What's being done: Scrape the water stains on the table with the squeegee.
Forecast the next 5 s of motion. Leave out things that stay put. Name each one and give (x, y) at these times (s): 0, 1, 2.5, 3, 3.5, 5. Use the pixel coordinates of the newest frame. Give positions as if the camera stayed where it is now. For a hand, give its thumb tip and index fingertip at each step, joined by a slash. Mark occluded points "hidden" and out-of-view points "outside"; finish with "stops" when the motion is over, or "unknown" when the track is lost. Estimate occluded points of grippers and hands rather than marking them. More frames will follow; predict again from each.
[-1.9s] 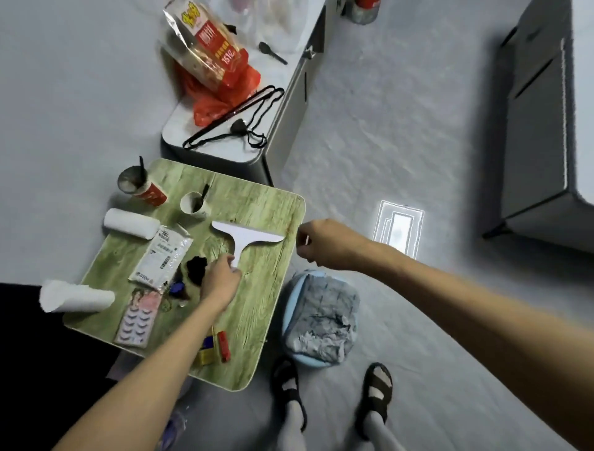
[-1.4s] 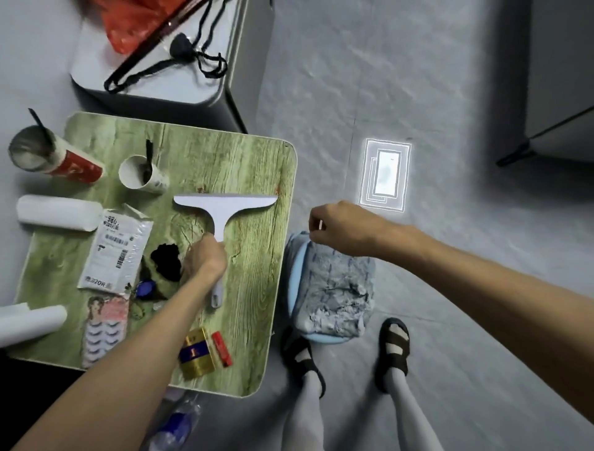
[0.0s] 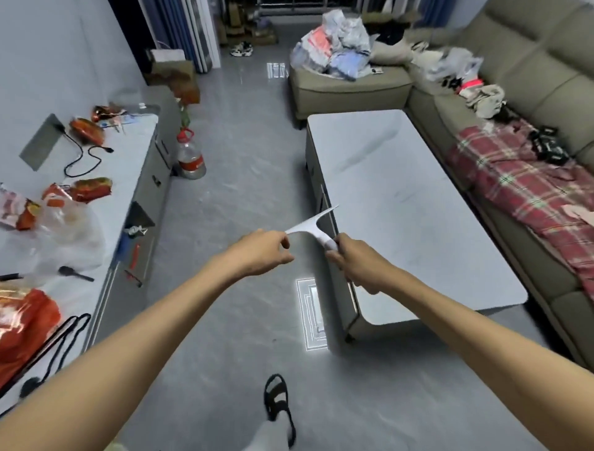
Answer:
white squeegee: (311, 227) (314, 123) (305, 151) (307, 151) (336, 166) (315, 150)
left hand: (292, 247)/(288, 241) (295, 76)/(294, 80) (311, 112)/(315, 110) (312, 114)/(316, 113) (313, 115)/(317, 114) (322, 112)/(323, 110)
right hand: (330, 243)/(338, 248) (323, 84)/(328, 93) (318, 111)/(318, 120) (322, 114)/(324, 123) (344, 122)/(344, 133) (334, 114)/(336, 123)

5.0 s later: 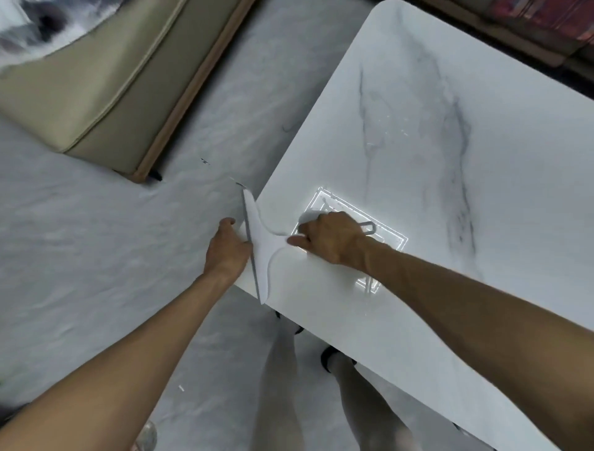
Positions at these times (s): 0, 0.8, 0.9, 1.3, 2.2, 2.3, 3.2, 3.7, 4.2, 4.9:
white squeegee: (269, 244) (290, 176) (291, 170) (424, 168) (412, 123) (467, 135) (447, 72) (501, 13) (523, 152) (477, 119)
left hand: (247, 238)/(231, 215) (267, 173)/(255, 157) (271, 172)/(258, 154) (334, 165)/(317, 133) (333, 157)/(311, 120) (357, 154)/(330, 108) (369, 158)/(332, 103) (370, 158)/(332, 104) (372, 158)/(333, 102) (364, 175)/(353, 143)
right hand: (296, 235)/(312, 233) (313, 169)/(326, 179) (313, 164)/(328, 175) (459, 173)/(457, 190) (455, 125)/(458, 148) (502, 142)/(512, 171) (486, 112)/(474, 86) (517, 39)/(506, 27) (551, 192)/(542, 167) (497, 158)/(488, 132)

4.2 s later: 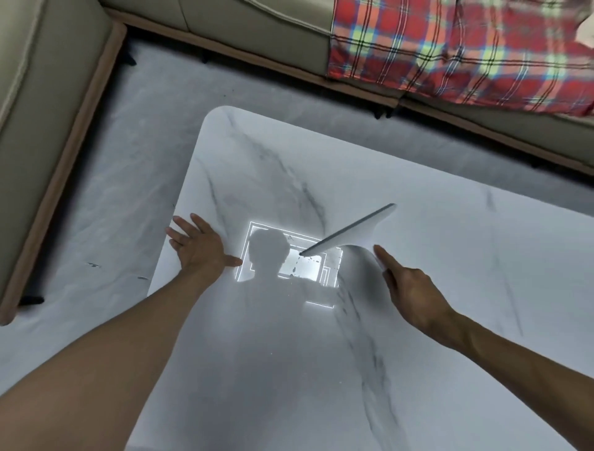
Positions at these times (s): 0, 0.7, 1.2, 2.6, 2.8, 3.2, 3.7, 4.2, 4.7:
white squeegee: (361, 237) (313, 221) (381, 202) (361, 280) (376, 340) (304, 283) (372, 374) (232, 434) (362, 419)
left hand: (243, 260)/(189, 217) (236, 285)/(220, 252) (287, 276)/(277, 236) (271, 289)/(271, 257) (246, 339)/(248, 310) (203, 392)/(194, 355) (217, 386)/(198, 352) (196, 410)/(197, 424) (215, 409)/(211, 406)
right hand: (388, 273)/(378, 247) (338, 256)/(328, 228) (405, 225)/(400, 202) (388, 326)/(377, 295) (411, 378)/(395, 347) (313, 312)/(308, 290) (413, 406)/(396, 380) (271, 433)/(257, 414) (406, 437)/(391, 418)

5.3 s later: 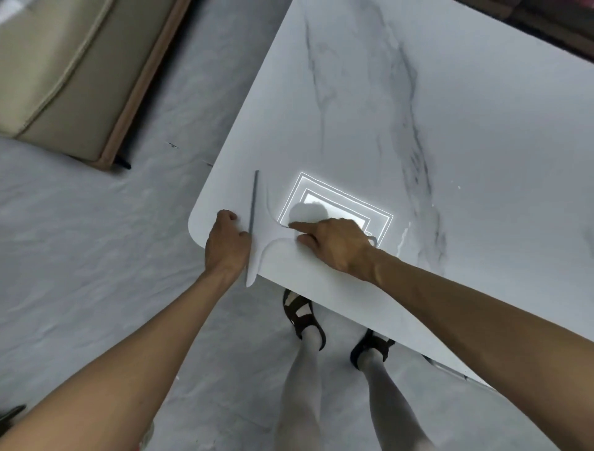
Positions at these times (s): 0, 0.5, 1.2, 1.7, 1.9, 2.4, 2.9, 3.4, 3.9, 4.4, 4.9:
white squeegee: (270, 230) (431, 259) (384, 299) (530, 312) (446, 331) (529, 323) (314, 289) (441, 245) (513, 259) (473, 211) outside
left hand: (237, 234)/(234, 218) (287, 247)/(283, 231) (330, 289)/(333, 272) (372, 303)/(364, 284) (368, 296)/(356, 278) (372, 290)/(368, 284) (275, 271)/(277, 273) (363, 266)/(362, 250) (398, 237)/(393, 228) (415, 205)/(411, 192) (488, 211)/(461, 156)
right hand: (301, 234)/(290, 224) (470, 282)/(455, 266) (419, 306)/(402, 293) (570, 323)/(545, 303) (480, 336)/(457, 320) (582, 334)/(554, 318) (342, 283)/(328, 272) (485, 252)/(467, 244) (551, 266)/(524, 252) (516, 207)/(493, 201) outside

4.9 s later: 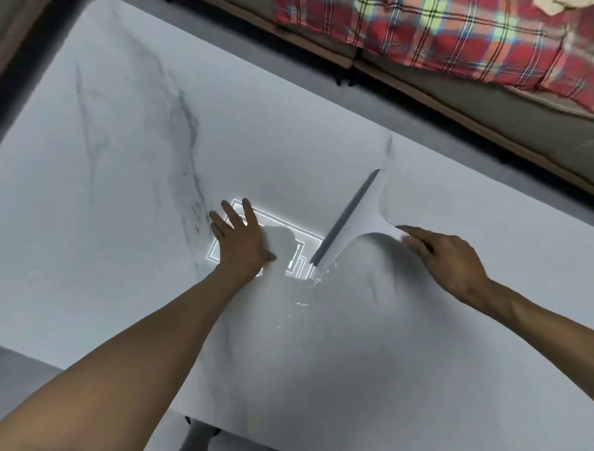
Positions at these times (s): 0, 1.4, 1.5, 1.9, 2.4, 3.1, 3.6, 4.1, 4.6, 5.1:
white squeegee: (367, 220) (403, 203) (402, 237) (442, 167) (374, 272) (344, 316) (169, 400) (165, 358) (380, 345) (227, 430)
left hand: (276, 257)/(242, 203) (276, 254)/(250, 195) (275, 254)/(250, 195) (275, 257)/(249, 198) (260, 263)/(249, 217) (192, 356)/(194, 338) (72, 397)/(90, 411) (107, 404)/(100, 369) (220, 404)/(224, 374) (203, 414)/(204, 395)
right hand: (405, 225)/(394, 215) (417, 252)/(419, 224) (421, 283)/(420, 253) (441, 181)/(433, 187) (395, 316)/(389, 286) (353, 345)/(341, 332) (199, 418)/(197, 390) (201, 366)/(193, 344) (419, 374)/(406, 349) (264, 435)/(249, 411)

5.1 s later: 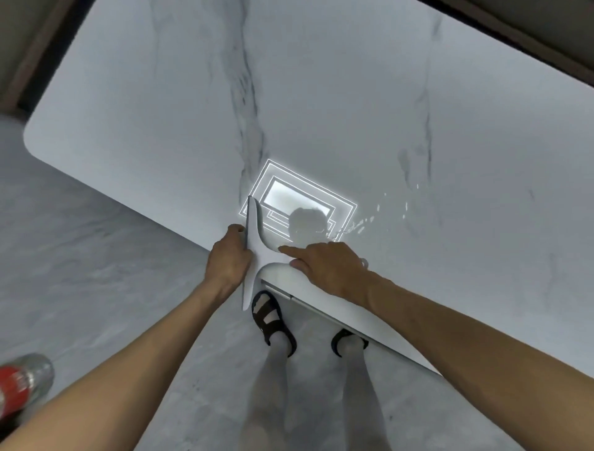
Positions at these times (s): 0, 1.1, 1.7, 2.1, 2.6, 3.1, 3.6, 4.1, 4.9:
white squeegee: (263, 254) (374, 287) (397, 331) (470, 305) (369, 306) (426, 226) (431, 224) (434, 170) (487, 4)
left hand: (243, 246)/(244, 235) (316, 288)/(317, 262) (332, 283)/(329, 264) (342, 281)/(332, 265) (315, 261)/(308, 251) (344, 240)/(338, 228) (362, 188)/(352, 186) (362, 160)/(352, 153) (414, 182)/(385, 127)
right hand: (294, 260)/(281, 247) (424, 293)/(406, 280) (433, 331)/(415, 318) (520, 303)/(500, 293) (401, 297)/(385, 288) (475, 227)/(458, 223) (475, 222)/(455, 214) (487, 171)/(470, 169) (497, 39)/(492, 19)

